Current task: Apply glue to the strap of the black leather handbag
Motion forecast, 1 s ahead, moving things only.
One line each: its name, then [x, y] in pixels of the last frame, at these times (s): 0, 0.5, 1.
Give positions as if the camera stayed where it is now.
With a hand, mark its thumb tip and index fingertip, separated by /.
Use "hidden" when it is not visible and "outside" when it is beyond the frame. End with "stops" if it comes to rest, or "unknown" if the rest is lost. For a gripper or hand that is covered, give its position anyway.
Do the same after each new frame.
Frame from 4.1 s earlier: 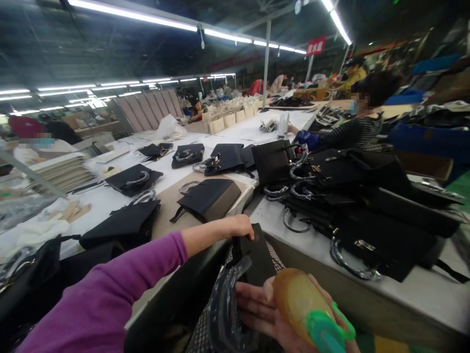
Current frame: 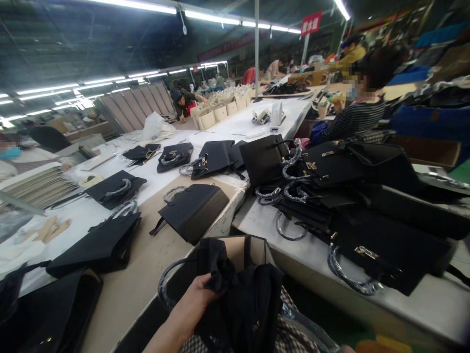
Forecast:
black leather handbag: [236, 299] [243, 296] [229, 336]
left hand: [228, 290]/[230, 283] [222, 255]/[229, 257] [214, 312]/[211, 287]

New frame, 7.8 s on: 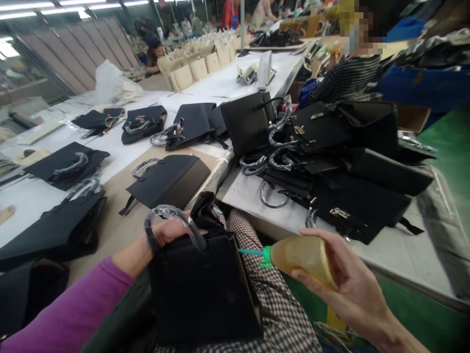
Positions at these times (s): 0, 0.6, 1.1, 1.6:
amber glue bottle with green nozzle: [300, 259] [282, 256] [289, 276] [282, 256]
right hand: [294, 264]/[302, 233] [275, 262]/[278, 233] [277, 282]/[278, 251] [268, 263]/[279, 232]

